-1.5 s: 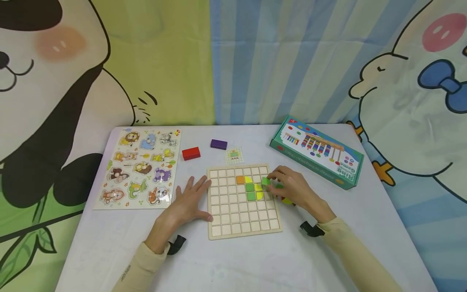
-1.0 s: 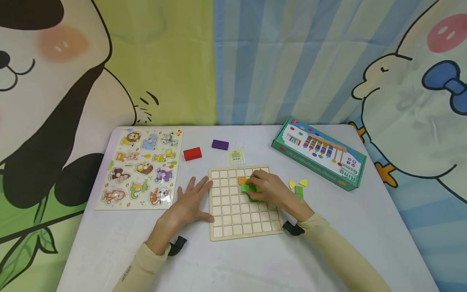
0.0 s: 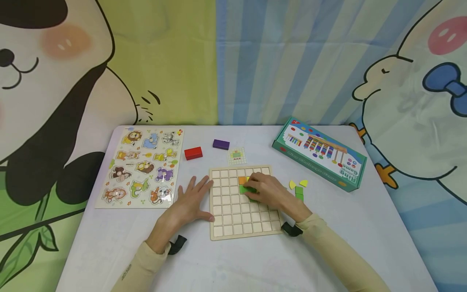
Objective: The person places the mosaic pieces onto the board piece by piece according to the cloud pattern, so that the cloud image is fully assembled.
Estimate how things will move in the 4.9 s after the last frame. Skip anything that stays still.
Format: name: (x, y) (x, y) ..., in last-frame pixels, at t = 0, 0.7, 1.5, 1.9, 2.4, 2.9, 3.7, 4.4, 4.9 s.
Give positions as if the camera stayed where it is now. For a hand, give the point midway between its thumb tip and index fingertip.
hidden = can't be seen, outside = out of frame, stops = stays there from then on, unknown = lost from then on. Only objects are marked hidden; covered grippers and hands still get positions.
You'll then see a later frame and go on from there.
green square tile: (299, 196) (299, 196) (299, 196) (299, 196) (299, 196) (299, 196) (277, 191) (245, 196) (244, 197)
right hand: (243, 192) (271, 186) (302, 198) (302, 202) (301, 201) (301, 200) (278, 195) (245, 200) (244, 201)

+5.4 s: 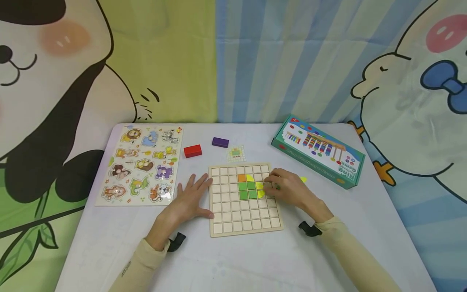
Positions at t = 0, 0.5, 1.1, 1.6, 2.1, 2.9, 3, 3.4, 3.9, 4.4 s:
yellow quarter-circle tile: (304, 179) (304, 179) (302, 178) (302, 178) (283, 173) (235, 178) stops
right hand: (263, 188) (299, 183) (305, 183) (304, 182) (284, 177) (236, 179) (234, 180) (232, 180) (233, 181) (258, 173)

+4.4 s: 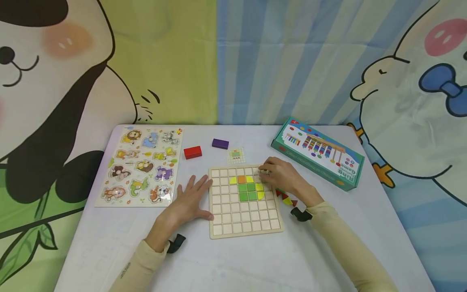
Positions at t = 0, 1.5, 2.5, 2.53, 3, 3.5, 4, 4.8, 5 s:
green square tile: hidden (297, 187) (250, 181) (247, 182) (236, 187) stops
right hand: (258, 175) (298, 190) (251, 184) (249, 185) (236, 189) (234, 191) (234, 191) (244, 185) (258, 181)

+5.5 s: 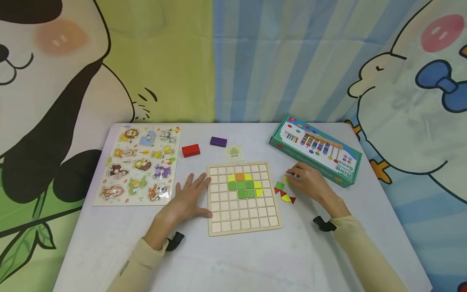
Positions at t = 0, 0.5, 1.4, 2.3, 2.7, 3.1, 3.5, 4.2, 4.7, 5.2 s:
green square tile: (279, 186) (279, 186) (279, 184) (272, 177) (244, 188) (234, 193) stops
right hand: (286, 177) (288, 184) (281, 188) (274, 181) (246, 190) (235, 195) (234, 196) (239, 192) (274, 177) (287, 180)

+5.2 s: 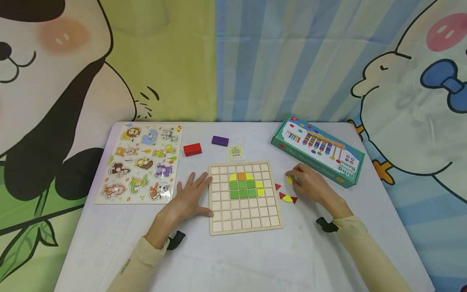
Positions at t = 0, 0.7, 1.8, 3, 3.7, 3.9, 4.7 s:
yellow quarter-circle tile: (289, 180) (290, 180) (270, 174) (224, 186) stops
right hand: (288, 180) (290, 183) (271, 178) (224, 188) (234, 184) (249, 180) (287, 195)

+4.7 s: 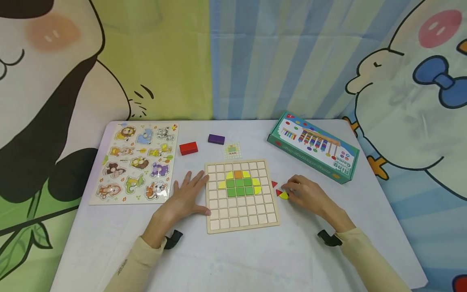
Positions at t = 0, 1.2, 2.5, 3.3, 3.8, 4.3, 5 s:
yellow quarter-circle tile: (284, 195) (284, 191) (223, 193) stops
right hand: (284, 193) (285, 196) (222, 197) (222, 196) (233, 190) (269, 179) (274, 187)

